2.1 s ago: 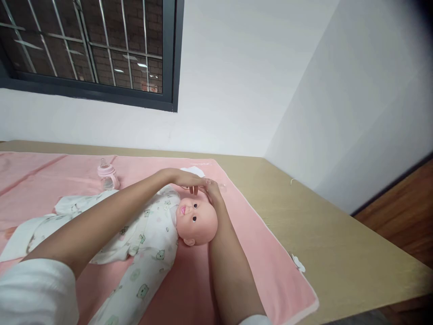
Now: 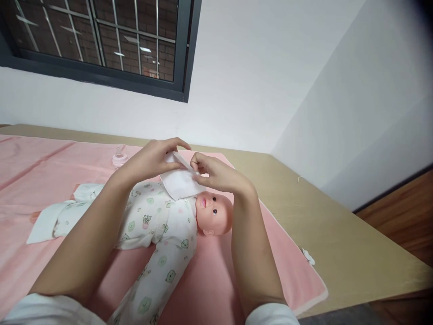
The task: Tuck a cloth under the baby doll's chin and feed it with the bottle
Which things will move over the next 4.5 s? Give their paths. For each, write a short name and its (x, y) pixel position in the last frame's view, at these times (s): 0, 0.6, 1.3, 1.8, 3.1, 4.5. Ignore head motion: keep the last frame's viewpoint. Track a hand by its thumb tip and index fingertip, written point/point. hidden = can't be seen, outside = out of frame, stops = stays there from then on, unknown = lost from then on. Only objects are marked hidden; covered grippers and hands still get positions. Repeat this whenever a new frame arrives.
white cloth wipe: (180, 180) (181, 185) (187, 188) (189, 209) (189, 208) (193, 208)
left hand: (182, 164)/(189, 151) (180, 174)/(178, 176) (192, 180)/(184, 180) (201, 202)/(195, 202) (194, 195)/(192, 198) (199, 202)/(206, 207)
right hand: (196, 179)/(198, 173) (198, 175)/(199, 175) (196, 175)/(201, 170) (208, 175)/(210, 173) (211, 179)/(213, 179) (211, 178)/(213, 179)

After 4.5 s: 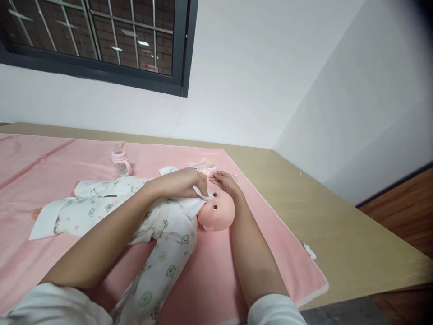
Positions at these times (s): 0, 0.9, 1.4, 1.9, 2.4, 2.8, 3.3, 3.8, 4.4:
left hand: (199, 197)/(207, 203) (197, 186)/(205, 186) (197, 201)/(205, 201) (197, 200)/(201, 202) (195, 194)/(193, 196) (198, 190)/(202, 193) (199, 187)/(204, 190) (203, 192)/(207, 194) (203, 192)/(206, 194)

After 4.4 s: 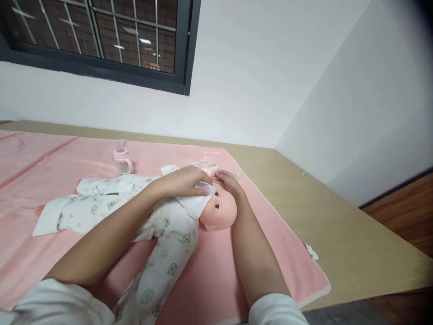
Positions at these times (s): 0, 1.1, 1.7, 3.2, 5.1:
white cloth wipe: (198, 201) hidden hidden (198, 145) (199, 159)
left hand: (204, 191)/(207, 193) (195, 160)/(201, 161) (191, 160)/(198, 164) (108, 127)/(108, 129) (130, 157)/(124, 147)
right hand: (214, 174)/(215, 173) (205, 160)/(200, 143) (200, 165)/(201, 160) (212, 166)/(212, 150) (232, 171)/(241, 166)

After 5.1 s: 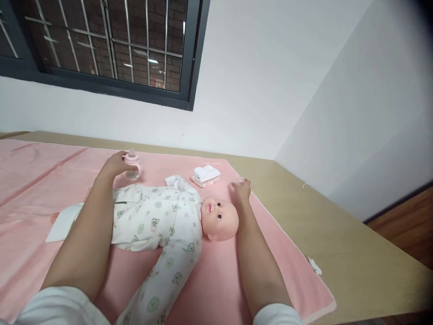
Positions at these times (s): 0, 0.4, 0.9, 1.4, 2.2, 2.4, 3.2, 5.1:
baby bottle with pink collar: (132, 165) (156, 154) (185, 166) (185, 164) (235, 171) (237, 176) (237, 179) (236, 181)
clear bottle cap: (238, 182) (237, 153) (198, 152) (196, 154) (243, 161) (242, 169) stops
left hand: (137, 168)/(132, 158) (160, 160)/(161, 149) (184, 175)/(192, 167) (188, 175)/(187, 141) (191, 171)/(187, 174) (182, 171)/(175, 178) (152, 180)/(152, 182) (180, 189)/(182, 190)
right hand: (232, 183)/(241, 177) (229, 156)/(238, 148) (188, 162)/(198, 141) (177, 169)/(199, 139) (231, 168)/(251, 151) (234, 176)/(252, 161) (232, 175)/(248, 172) (246, 189)/(248, 186)

